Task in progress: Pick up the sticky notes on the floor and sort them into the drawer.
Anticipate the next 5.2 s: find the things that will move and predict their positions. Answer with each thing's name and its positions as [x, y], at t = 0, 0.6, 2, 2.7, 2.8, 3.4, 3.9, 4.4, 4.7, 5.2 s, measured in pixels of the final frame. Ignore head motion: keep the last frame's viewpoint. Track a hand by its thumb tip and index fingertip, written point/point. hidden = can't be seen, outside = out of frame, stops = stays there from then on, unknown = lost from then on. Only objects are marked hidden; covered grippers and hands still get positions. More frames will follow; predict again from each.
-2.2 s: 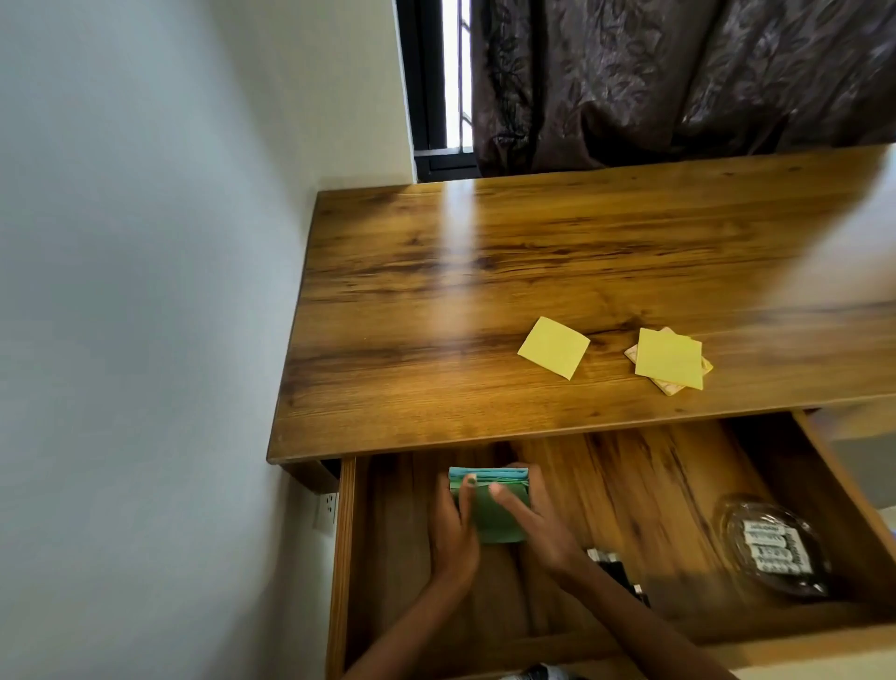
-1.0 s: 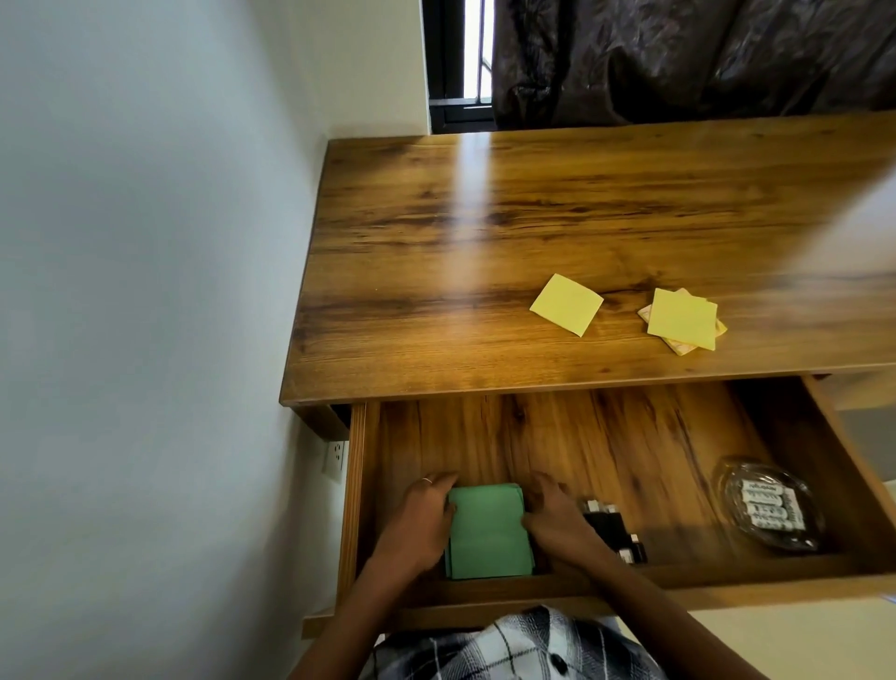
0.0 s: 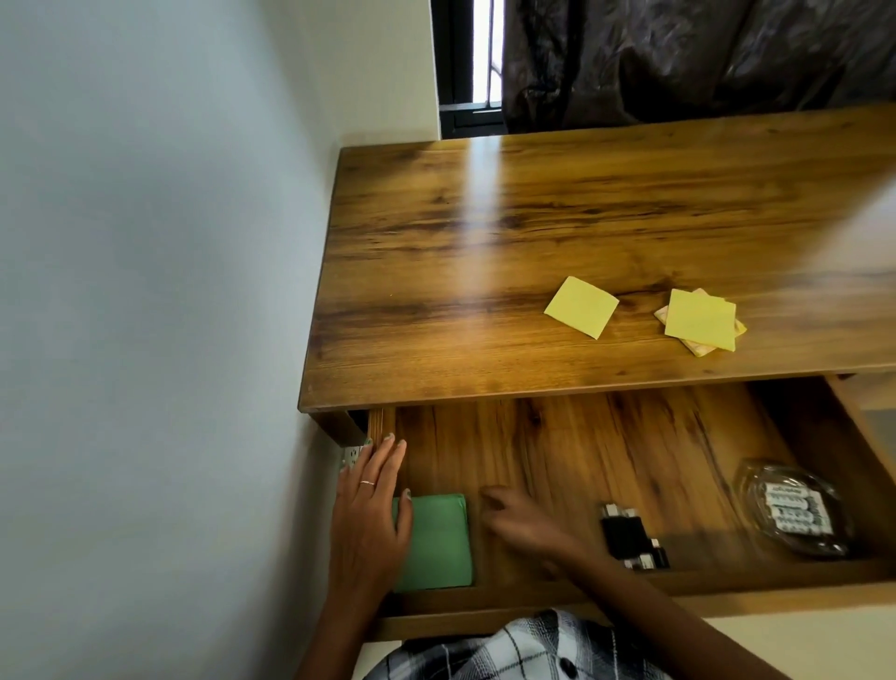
plain yellow sticky note pad: [701, 320] [703, 312] [519, 366] [518, 361] [518, 362] [499, 369] [484, 358] [485, 356] [484, 356] hidden
yellow sticky note pad with patterned back: [699, 346] [699, 346] [699, 346] [728, 291] [734, 294] [532, 355] [517, 366] [520, 366] [520, 367] [497, 349]
plain yellow sticky note pad: [581, 307] [581, 307] [581, 307] [581, 307] [581, 307] [581, 307] [581, 307] [578, 301] [572, 303] [525, 355]
left hand: [405, 494]/[400, 445] [516, 422]/[525, 385] [526, 354]/[534, 338] [506, 330]/[523, 330] [507, 330]/[525, 330] [474, 328]/[530, 333] [519, 348]/[536, 338] [523, 348]/[531, 336] [521, 347]/[529, 335] [526, 349]/[539, 337]
right hand: [483, 515]/[473, 486] [679, 346]/[675, 326] [615, 344]/[603, 342] [737, 310]/[742, 294] [745, 306]/[754, 300] [560, 334]/[565, 329] [543, 345]/[551, 343] [576, 319]/[582, 298] [583, 322]/[580, 315] [505, 403]/[509, 397]

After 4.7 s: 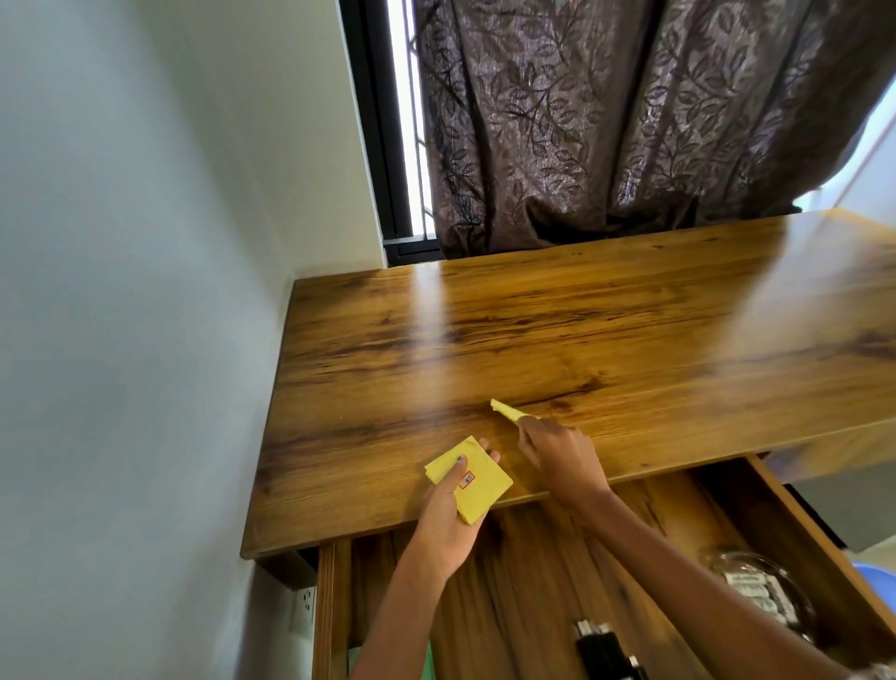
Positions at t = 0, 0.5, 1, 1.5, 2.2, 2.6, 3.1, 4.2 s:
yellow sticky note pad with patterned back: [470, 480] [446, 465] hidden hidden hidden hidden hidden hidden
plain yellow sticky note pad: [511, 412] [471, 469] [496, 555] [492, 574] [458, 582] [403, 669] outside outside
left hand: [469, 461]/[476, 446] [473, 463]/[484, 448] [508, 555]/[506, 525] [482, 564]/[489, 561] [456, 593]/[443, 552] outside [361, 676]/[349, 601] [353, 661]/[332, 592]
right hand: [522, 430]/[520, 422] [456, 523]/[460, 516] [504, 565]/[500, 530] [493, 593]/[496, 558] [461, 572]/[463, 547] [405, 644]/[394, 615] outside/[361, 637] [417, 658]/[386, 630]

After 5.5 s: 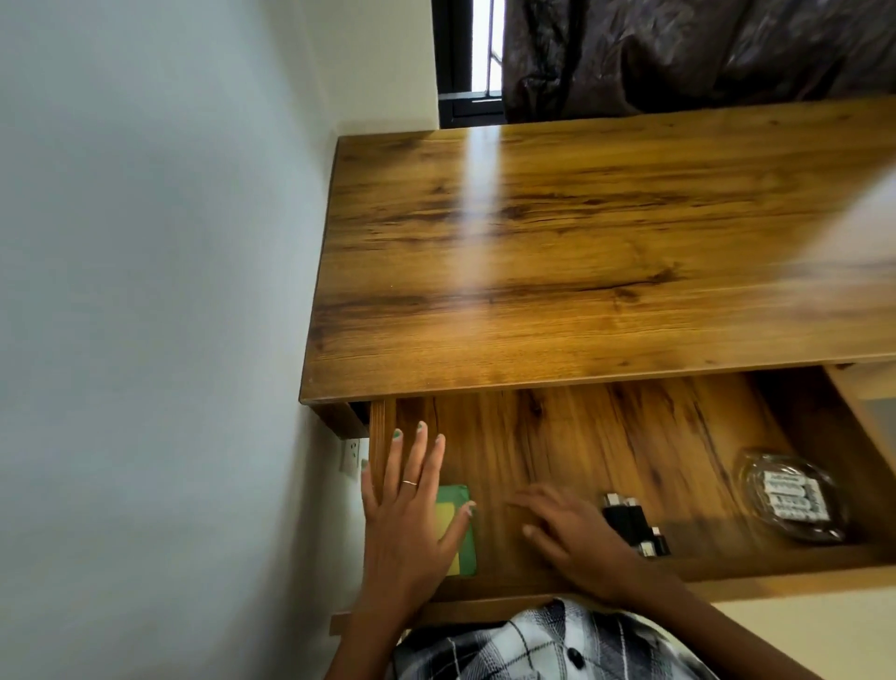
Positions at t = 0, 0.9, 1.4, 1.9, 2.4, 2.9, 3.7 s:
wooden desk drawer: [609, 491] [609, 491] [638, 490] [642, 454] [605, 397] [593, 396] [620, 400]
left hand: [470, 502]/[439, 432] [786, 587]/[710, 508] [823, 598]/[710, 474] [795, 515]/[688, 413] [709, 394]/[651, 338] [666, 400]/[650, 336] [729, 337]/[692, 306]
right hand: [520, 522]/[500, 488] [780, 520]/[740, 504] [789, 571]/[743, 507] [758, 516]/[715, 438] [708, 422]/[700, 350] [721, 406]/[703, 343] [740, 367]/[720, 320]

